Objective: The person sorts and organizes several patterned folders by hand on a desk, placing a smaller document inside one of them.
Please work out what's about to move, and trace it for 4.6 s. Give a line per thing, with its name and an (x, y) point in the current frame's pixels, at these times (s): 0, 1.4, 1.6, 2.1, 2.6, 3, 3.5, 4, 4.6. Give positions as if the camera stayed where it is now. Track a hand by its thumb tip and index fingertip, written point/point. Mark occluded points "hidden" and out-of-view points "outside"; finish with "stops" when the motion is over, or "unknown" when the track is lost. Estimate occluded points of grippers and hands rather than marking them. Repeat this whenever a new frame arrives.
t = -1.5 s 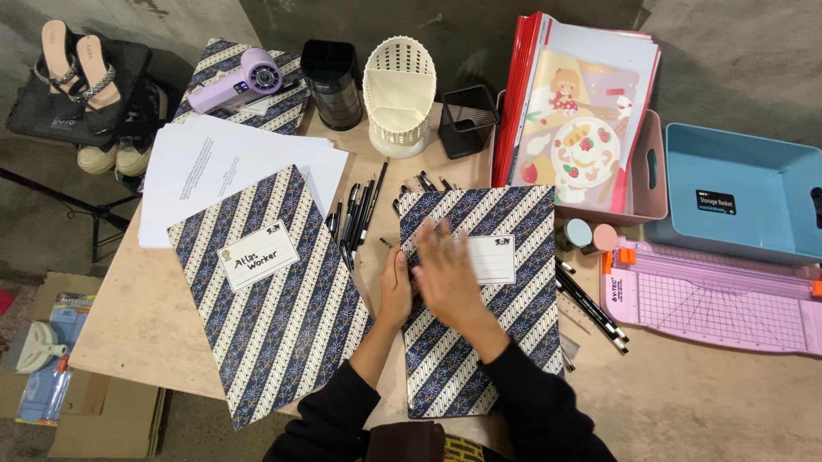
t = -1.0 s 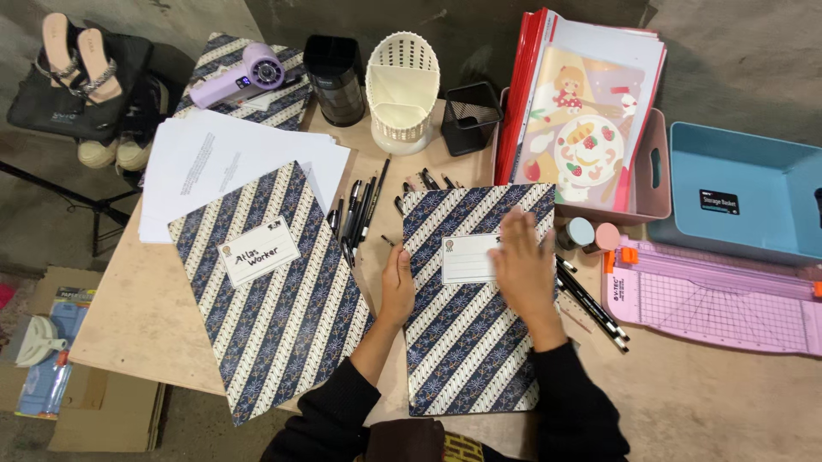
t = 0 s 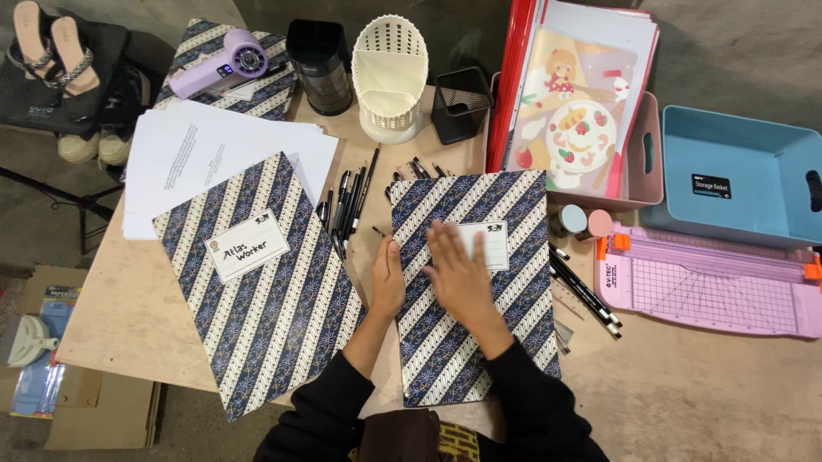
striped batik folder with blank label: (474, 287) (457, 258) (455, 254) (453, 250) (453, 249) (451, 243) (446, 245) (465, 278) (465, 284)
left hand: (392, 244)/(403, 233) (368, 235)/(378, 229) (364, 235)/(370, 227) (363, 236)/(365, 228) (363, 236)/(366, 228) (358, 236)/(357, 229) (358, 238)/(360, 228) (381, 248)/(378, 240) (390, 259)/(389, 245)
right hand: (426, 266)/(433, 227) (491, 262)/(506, 226) (443, 292)/(457, 249) (445, 297)/(450, 259) (471, 288)/(488, 248) (429, 342)/(433, 300) (533, 298)/(555, 265) (435, 283)/(437, 249) (378, 203)/(391, 199)

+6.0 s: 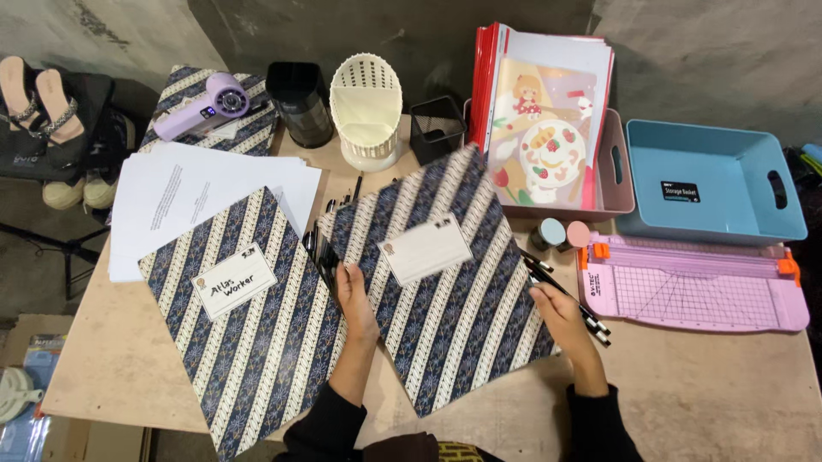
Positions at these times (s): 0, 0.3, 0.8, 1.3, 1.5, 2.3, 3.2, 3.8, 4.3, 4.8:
striped batik folder with blank label: (441, 282) (443, 269) (446, 257) (456, 236) (455, 237) (445, 239) (447, 247) (456, 255) (457, 256) (461, 260)
left hand: (351, 266)/(348, 256) (349, 266)/(342, 258) (366, 264)/(352, 252) (428, 297)/(406, 261) (426, 298)/(408, 261) (421, 292)/(408, 264) (419, 293)/(398, 260) (416, 302)/(405, 262) (423, 300)/(416, 267) (422, 303)/(416, 269)
right hand: (534, 293)/(527, 292) (594, 344)/(562, 313) (456, 356)/(459, 338) (514, 317)/(513, 323) (573, 295)/(567, 301) (432, 351)/(446, 304) (457, 311)/(475, 269) (407, 301)/(416, 255) (447, 233)/(475, 189) (378, 215)/(389, 167)

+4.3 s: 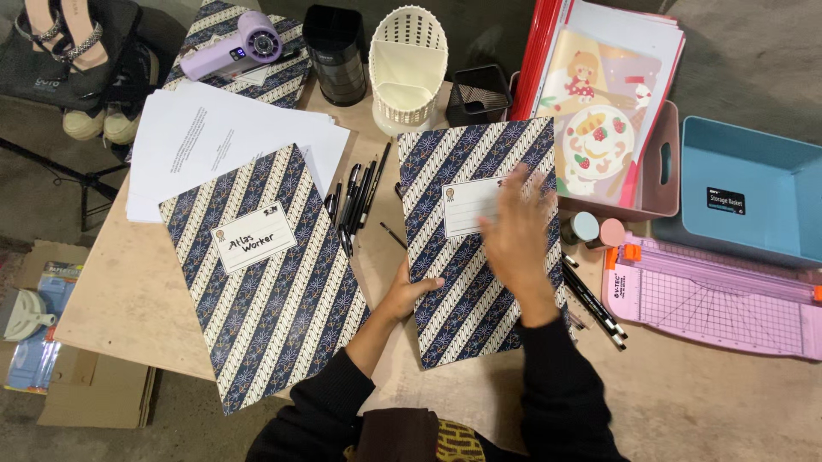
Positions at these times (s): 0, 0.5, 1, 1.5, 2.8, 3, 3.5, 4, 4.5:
striped batik folder with blank label: (483, 243) (487, 248) (491, 250) (489, 254) (492, 270) stops
left hand: (441, 284)/(436, 248) (440, 287)/(436, 251) (446, 290)/(437, 251) (442, 291)/(432, 250) (411, 259)/(441, 254) (407, 258)/(438, 250) (400, 252)/(439, 244) (385, 248)/(417, 252) (412, 244)/(451, 244)
right hand: (477, 217)/(514, 174) (405, 190)/(422, 140) (533, 165)/(566, 130) (521, 269)/(554, 234) (435, 200)/(462, 147) (395, 258)/(410, 194) (431, 250)/(455, 183) (426, 372)/(391, 326) (433, 251)/(422, 193)

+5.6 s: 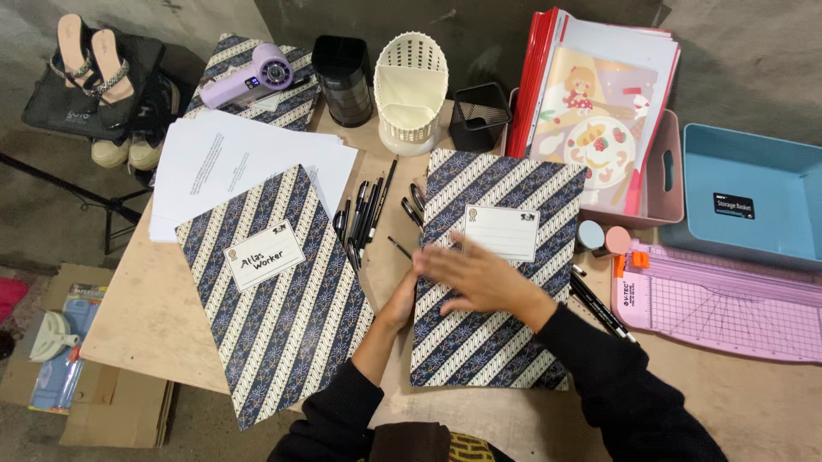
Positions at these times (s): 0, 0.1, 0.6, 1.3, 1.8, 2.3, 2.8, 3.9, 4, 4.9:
striped batik folder with blank label: (496, 271) (496, 276) (500, 277) (497, 277) (503, 275) (492, 269) (485, 226) (579, 193) (609, 205) (520, 257)
left hand: (413, 257)/(442, 257) (416, 258)/(447, 258) (416, 264)/(433, 255) (417, 258)/(443, 260) (418, 258)/(439, 264) (415, 253)/(446, 255) (409, 249)/(437, 249) (495, 338)/(537, 301) (514, 349)/(554, 315) (461, 297)/(457, 254)
right hand: (441, 313)/(417, 264) (449, 277)/(437, 221) (414, 288)/(425, 226) (520, 259)/(558, 218) (422, 344)/(433, 285) (490, 300)/(532, 256) (439, 352)/(454, 299) (512, 349)/(550, 297) (536, 342)/(561, 300) (553, 297)/(578, 266)

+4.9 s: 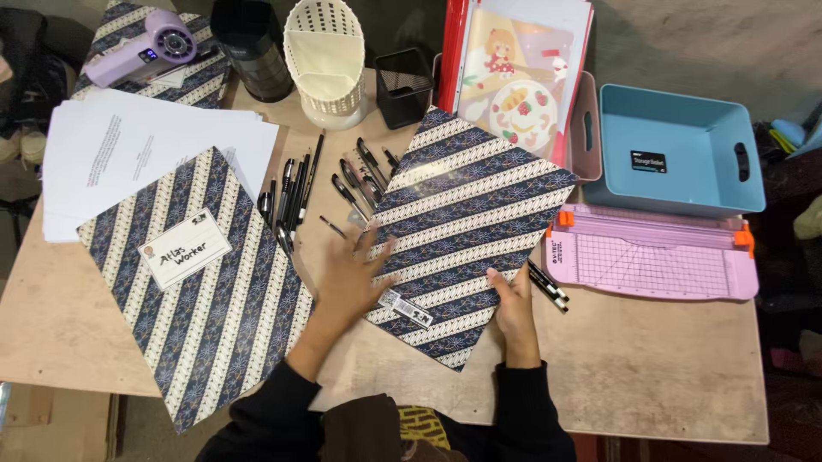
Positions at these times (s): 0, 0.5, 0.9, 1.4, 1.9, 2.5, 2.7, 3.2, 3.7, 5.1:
left hand: (399, 280)/(393, 236) (481, 358)/(488, 305) (401, 298)/(397, 254) (487, 365)/(496, 315) (411, 299)/(404, 254) (491, 341)/(497, 288) (460, 310)/(461, 261) (469, 281)/(454, 228) (458, 268)/(459, 219) (504, 233)/(496, 185)
right hand: (489, 271)/(512, 239) (491, 269)/(509, 239) (492, 271)/(510, 241) (493, 269)/(509, 242) (494, 270)/(512, 240) (498, 269)/(511, 241) (497, 268)/(508, 241) (498, 268)/(511, 239) (508, 263)/(511, 241) (506, 264)/(503, 244)

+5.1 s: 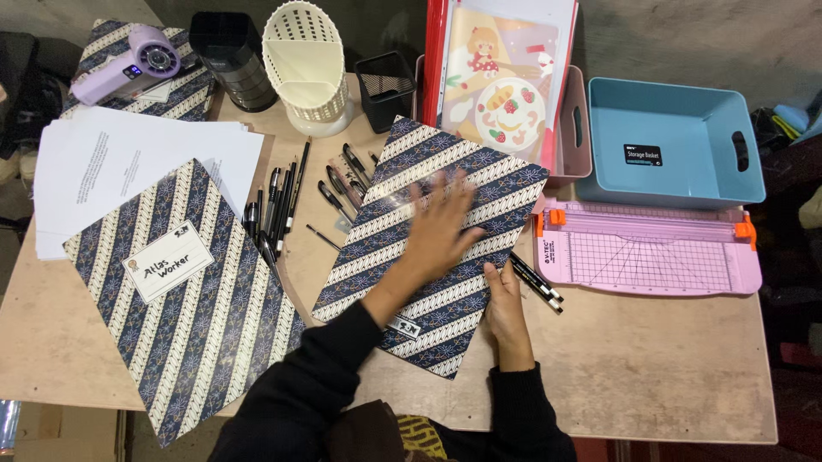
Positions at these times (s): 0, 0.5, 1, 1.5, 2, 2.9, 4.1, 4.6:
striped batik folder with blank label: (430, 244) (426, 250) (429, 253) (429, 252) (426, 256) (429, 252) (451, 234) (455, 236)
left hand: (484, 233)/(474, 185) (504, 222)/(507, 174) (472, 221)/(471, 181) (419, 247)/(428, 213) (438, 285)/(439, 235) (418, 303)/(410, 251) (352, 260)/(316, 208) (342, 260)/(324, 225)
right hand: (488, 264)/(486, 243) (486, 268)/(485, 246) (486, 268)/(484, 245) (487, 269)/(484, 247) (485, 269)/(482, 250) (487, 268)/(484, 248) (512, 283)/(507, 262) (505, 288)/(528, 257)

